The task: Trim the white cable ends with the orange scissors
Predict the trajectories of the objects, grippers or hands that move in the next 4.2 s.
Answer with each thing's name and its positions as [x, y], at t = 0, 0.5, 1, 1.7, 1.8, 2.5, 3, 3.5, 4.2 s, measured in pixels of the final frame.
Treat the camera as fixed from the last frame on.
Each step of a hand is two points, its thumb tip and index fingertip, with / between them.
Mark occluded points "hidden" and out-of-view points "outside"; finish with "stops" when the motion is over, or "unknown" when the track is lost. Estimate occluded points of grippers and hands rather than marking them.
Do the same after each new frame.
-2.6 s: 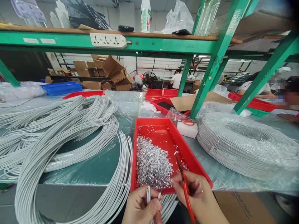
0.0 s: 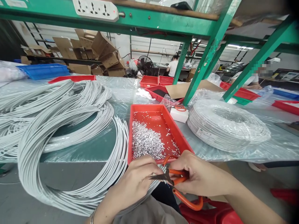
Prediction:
orange scissors: [177, 185] [182, 169] [180, 192] [183, 152] [185, 155] [195, 171] [191, 175] [179, 189] [186, 194]
small bunch of white cables: [147, 177] [147, 175] [144, 170] [148, 157] [150, 159] [160, 182] [156, 177] [153, 177] [153, 188]
left hand: [154, 171]/[163, 180] [151, 168]/[160, 176] [153, 168]/[154, 172] [157, 156]/[160, 159] [156, 158]/[162, 162] [168, 185]/[172, 187] [162, 179]/[166, 179] [160, 173]/[158, 176] [159, 179]/[162, 191]
right hand: [178, 184]/[188, 183] [180, 182]/[173, 168] [184, 206]/[172, 189] [179, 154]/[174, 140] [179, 156]/[173, 140] [194, 175]/[183, 150] [192, 186]/[182, 157] [183, 198]/[167, 173] [187, 202]/[175, 190]

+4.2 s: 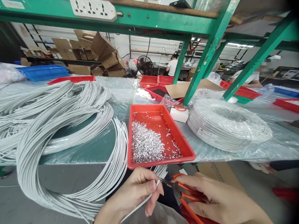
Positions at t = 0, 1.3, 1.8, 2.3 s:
orange scissors: [187, 197] [179, 167] stops
small bunch of white cables: [152, 190] [158, 172] [155, 169] [156, 169]
left hand: [159, 182]/[162, 194] [163, 169]/[161, 178] [159, 166]/[157, 175] [160, 168]/[160, 175]
right hand: [188, 204]/[175, 192] [160, 167]/[157, 171] [157, 167]/[158, 169] [158, 167]/[159, 170]

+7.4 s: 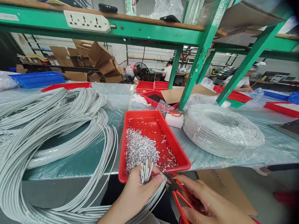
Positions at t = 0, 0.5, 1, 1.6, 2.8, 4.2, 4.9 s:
orange scissors: [181, 194] [183, 195] [183, 193] [199, 193] [185, 170] [180, 183] [173, 174]
bunch of white cables: [146, 175] [145, 176] [146, 175] [148, 176] [150, 177] [152, 196] [144, 192]
left hand: [161, 174]/[157, 176] [162, 176]/[158, 178] [162, 176]/[157, 176] [166, 176]/[163, 186] [166, 178]/[163, 184] [160, 196]/[160, 212] [157, 189]/[158, 194]
right hand: [184, 209]/[171, 179] [187, 223]/[171, 179] [185, 202]/[171, 175] [181, 194]/[175, 182] [170, 166]/[173, 178] [168, 191]/[166, 171] [164, 180]/[164, 159]

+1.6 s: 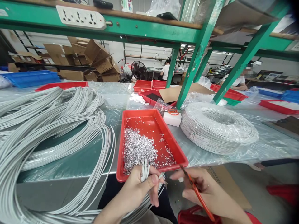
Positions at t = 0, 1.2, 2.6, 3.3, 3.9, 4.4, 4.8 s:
orange scissors: [195, 189] [181, 167] [177, 181] [170, 172] [181, 175] [172, 196] [173, 202]
bunch of white cables: [145, 174] [147, 175] [149, 195] [142, 190] [132, 183] [132, 191] [134, 192]
left hand: [162, 174]/[160, 184] [163, 176]/[160, 182] [157, 194]/[157, 209] [154, 187]/[155, 192] [145, 176]/[146, 180] [148, 184]/[150, 185] [148, 187]/[151, 188]
right hand: [178, 191]/[172, 180] [166, 164]/[170, 175] [165, 189]/[163, 169] [161, 178]/[161, 157] [182, 176]/[176, 165] [182, 221]/[164, 182] [181, 218]/[165, 193]

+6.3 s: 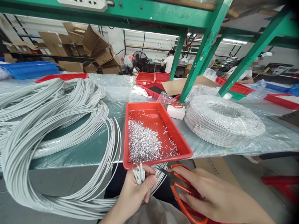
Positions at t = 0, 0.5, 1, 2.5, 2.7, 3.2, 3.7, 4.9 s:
orange scissors: [180, 187] [192, 165] [178, 168] [179, 183] [175, 191] [176, 193] [177, 194] [176, 179]
left hand: [156, 174]/[155, 177] [154, 174]/[157, 175] [157, 174]/[159, 176] [147, 174]/[152, 179] [150, 173]/[150, 173] [155, 177]/[151, 181] [156, 181]/[153, 188] [160, 179]/[156, 187]
right hand: [187, 195]/[172, 181] [178, 170]/[174, 155] [157, 172]/[162, 170] [182, 193]/[171, 164] [183, 210]/[167, 176] [179, 206]/[166, 178] [180, 204]/[166, 181] [157, 181]/[164, 184]

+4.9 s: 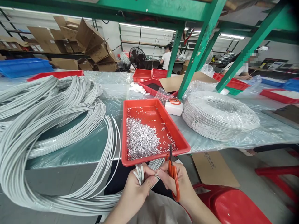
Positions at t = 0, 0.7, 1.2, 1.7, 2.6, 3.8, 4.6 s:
orange scissors: [173, 173] [173, 171] [175, 172] [174, 170] [178, 168] [164, 169] [183, 188]
bunch of white cables: [141, 175] [142, 178] [142, 177] [141, 177] [143, 174] [139, 175] [136, 180]
left hand: [158, 174]/[155, 182] [159, 176]/[154, 182] [158, 175]/[156, 183] [158, 175]/[156, 185] [156, 173]/[157, 183] [152, 175]/[147, 183] [154, 177]/[149, 184]
right hand: [155, 176]/[162, 178] [161, 164]/[167, 183] [161, 167]/[163, 179] [160, 169]/[160, 178] [164, 160]/[165, 169] [155, 178]/[154, 157] [180, 202]/[175, 168]

